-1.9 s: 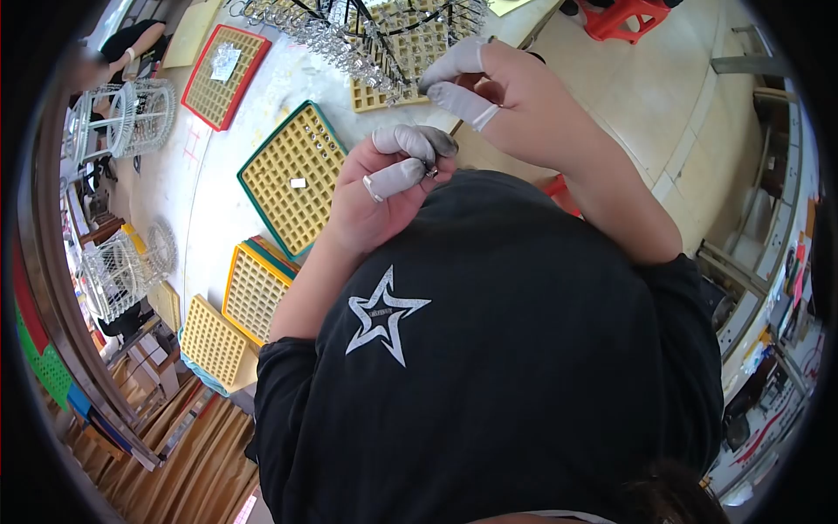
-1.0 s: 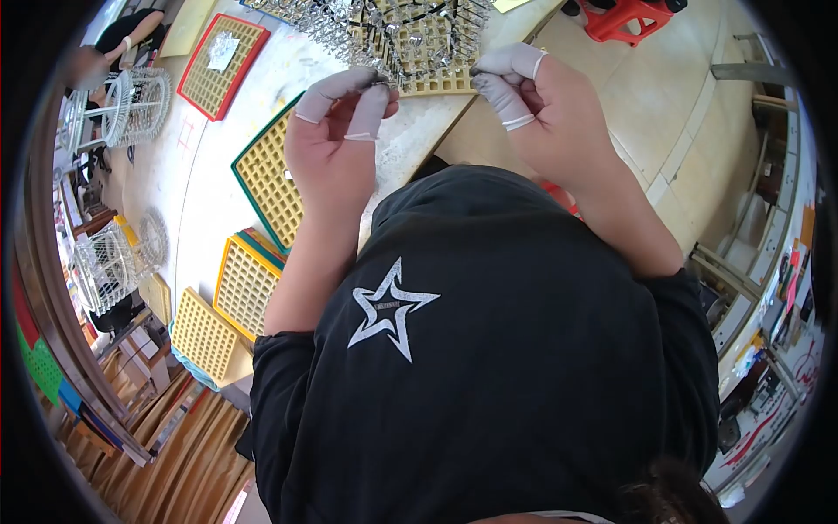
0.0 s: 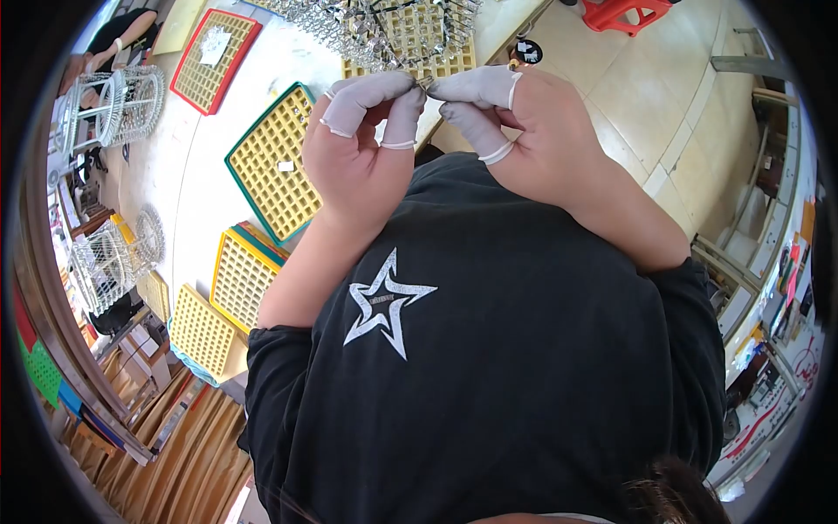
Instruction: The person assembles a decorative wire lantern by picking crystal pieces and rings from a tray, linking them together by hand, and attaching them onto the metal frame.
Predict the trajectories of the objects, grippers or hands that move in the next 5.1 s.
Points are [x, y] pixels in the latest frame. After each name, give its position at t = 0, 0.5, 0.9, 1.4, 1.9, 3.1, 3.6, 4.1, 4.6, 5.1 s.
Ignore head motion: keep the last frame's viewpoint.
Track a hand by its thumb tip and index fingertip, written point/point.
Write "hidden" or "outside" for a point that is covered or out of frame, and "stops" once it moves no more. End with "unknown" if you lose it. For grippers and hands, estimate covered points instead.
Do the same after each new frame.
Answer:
small silver ring: hidden hidden hidden hidden hidden hidden hidden [449, 114] [465, 108] [443, 103]
left hand: [414, 98]/[408, 85] [411, 103]/[406, 91] [400, 97]/[402, 88] [416, 95]/[403, 72] [416, 84]/[418, 40] [315, 137]/[309, 135] [301, 96]/[300, 87] [437, 130]/[437, 111] [451, 135]/[437, 95] [434, 117]/[434, 101]
right hand: [453, 117]/[446, 95] [429, 75]/[417, 55] [457, 92]/[434, 74] [461, 103]/[445, 89] [467, 101]/[452, 85] [483, 81]/[467, 63] [505, 70]/[484, 53] [460, 137]/[456, 109] [478, 124]/[471, 110] [502, 108]/[488, 81]

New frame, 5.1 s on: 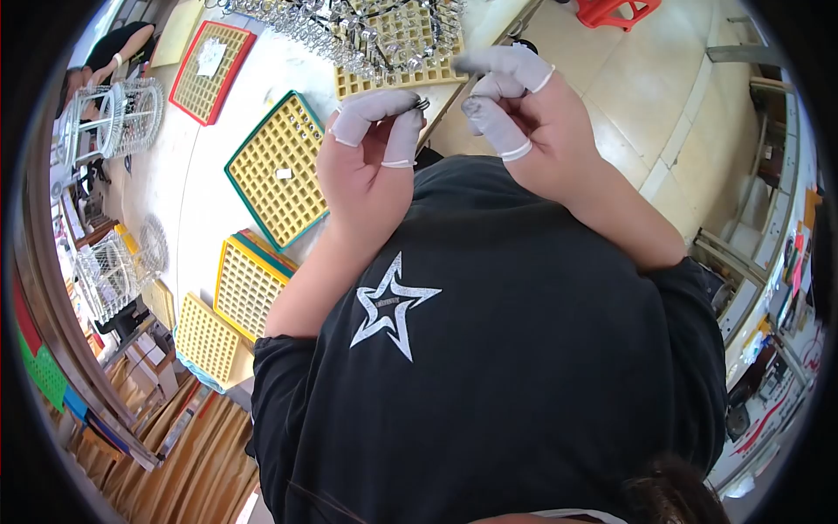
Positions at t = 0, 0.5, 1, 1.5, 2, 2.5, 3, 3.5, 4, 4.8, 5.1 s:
black wire lantern frame: [367, 29] [367, 29] [367, 29] [367, 29] [367, 29] [367, 29] [367, 29] [367, 29] [367, 29] outside outside
small silver ring: [422, 103] [413, 101] [417, 106] [419, 109] [408, 106] [428, 98] [459, 63] outside hidden hidden hidden
left hand: [414, 118]/[412, 102] [405, 115]/[399, 104] [406, 120]/[400, 109] [400, 122]/[399, 106] [410, 123]/[408, 109] [420, 118]/[414, 100] [443, 73]/[442, 47] [454, 78]/[455, 47] [329, 21]/outside outside outside
right hand: [476, 103]/[461, 78] [445, 129]/[440, 108] [444, 134]/[441, 112] [428, 92]/[414, 77] [443, 121]/[428, 108] [455, 122]/[446, 105] [488, 85]/[479, 69] outside outside outside outside

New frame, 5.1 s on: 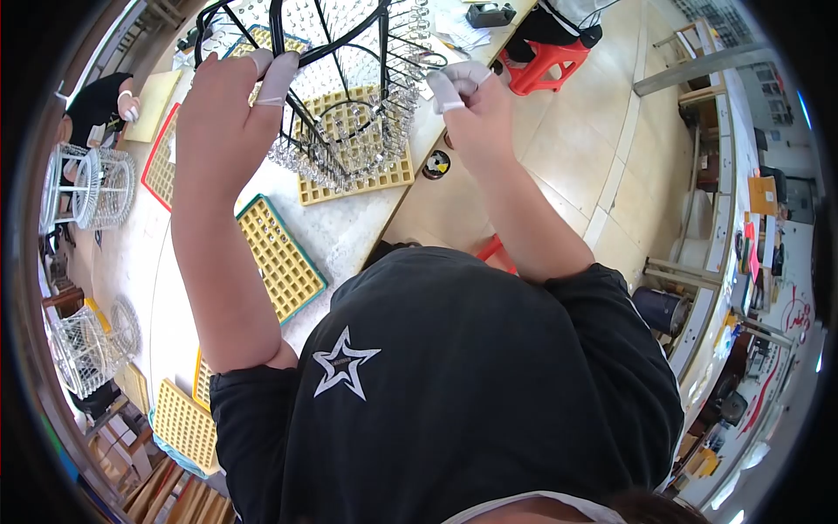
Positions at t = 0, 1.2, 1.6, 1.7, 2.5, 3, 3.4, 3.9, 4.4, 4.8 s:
black wire lantern frame: [327, 85] [328, 81] [320, 68] [311, 68] stops
left hand: [284, 72]/[274, 66] [285, 64]/[271, 69] [271, 67]/[268, 64] [152, 71]/[158, 12] unknown
right hand: [431, 77]/[438, 78] [433, 76]/[436, 60] [460, 48]/[447, 45] outside unknown

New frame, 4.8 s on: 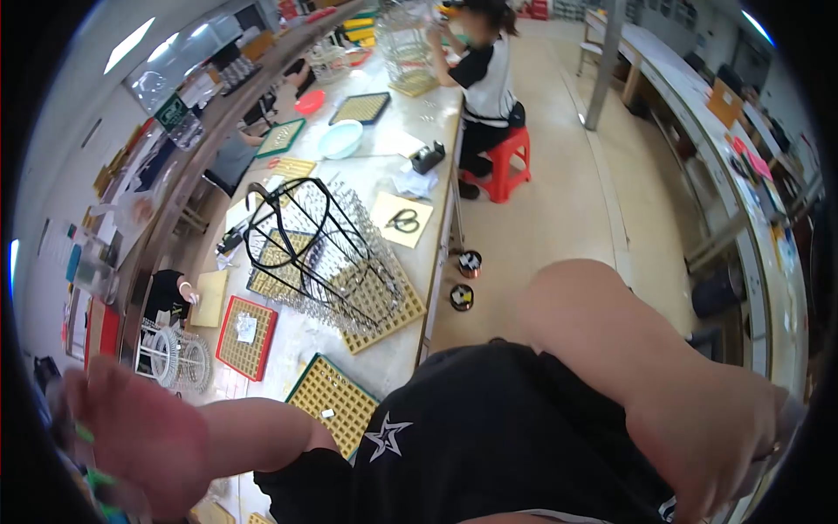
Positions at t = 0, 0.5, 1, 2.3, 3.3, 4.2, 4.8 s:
black wire lantern frame: [321, 255] [321, 255] [321, 255] [321, 255] [321, 255] [305, 245] [299, 253]

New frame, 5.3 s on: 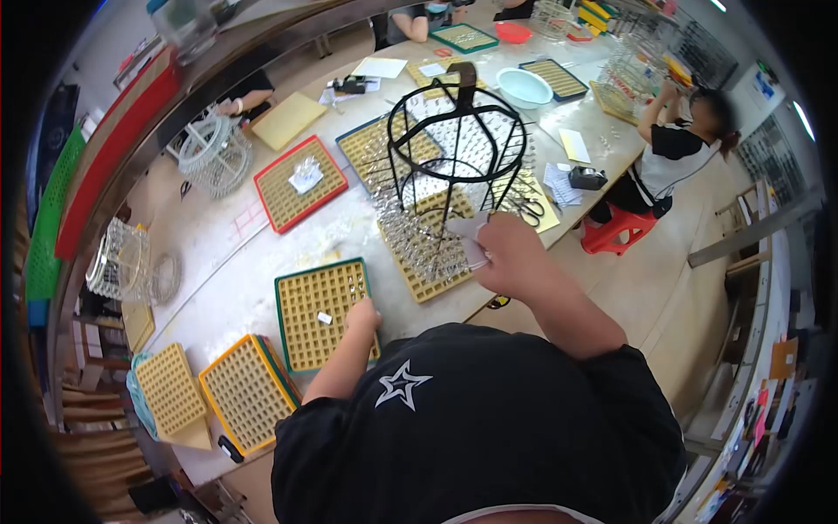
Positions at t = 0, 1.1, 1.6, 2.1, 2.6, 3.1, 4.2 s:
green-rimmed yellow grid tray: [326, 314] [369, 305] stops
small silver ring: hidden hidden hidden [452, 262] [455, 258] [452, 241] [451, 243]
left hand: [377, 314]/[369, 308] [373, 312]/[376, 310] [395, 258]/[399, 245] [441, 272]/[443, 262] [445, 268]/[444, 253] [442, 251]/[440, 238] [442, 249]/[440, 241]
right hand: [474, 243]/[460, 231] [472, 254]/[451, 236] [457, 274]/[444, 251] [461, 275]/[457, 259] [463, 271]/[462, 258] [471, 253]/[466, 242] [457, 230]/[454, 220]

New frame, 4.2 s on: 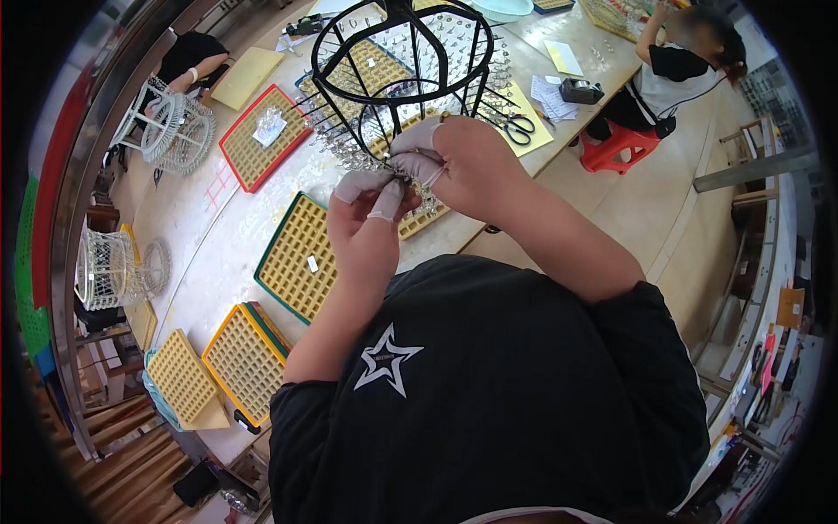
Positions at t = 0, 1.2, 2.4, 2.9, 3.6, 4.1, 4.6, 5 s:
small silver ring: hidden hidden hidden [424, 206] [420, 205] [416, 207] [416, 206] [427, 233]
left hand: [392, 185]/[387, 175] [403, 190]/[396, 178] [335, 214]/[335, 212] [413, 219]/[413, 202] [409, 218]/[409, 204] [410, 217]/[410, 201] [413, 219]/[408, 197] [418, 232]/[401, 210]
right hand: [405, 159]/[401, 147] [435, 194]/[421, 180] [445, 179]/[428, 159] [435, 218]/[427, 200] [439, 216]/[434, 196] [441, 220]/[439, 203] [444, 215]/[446, 207] [437, 234]/[431, 224]

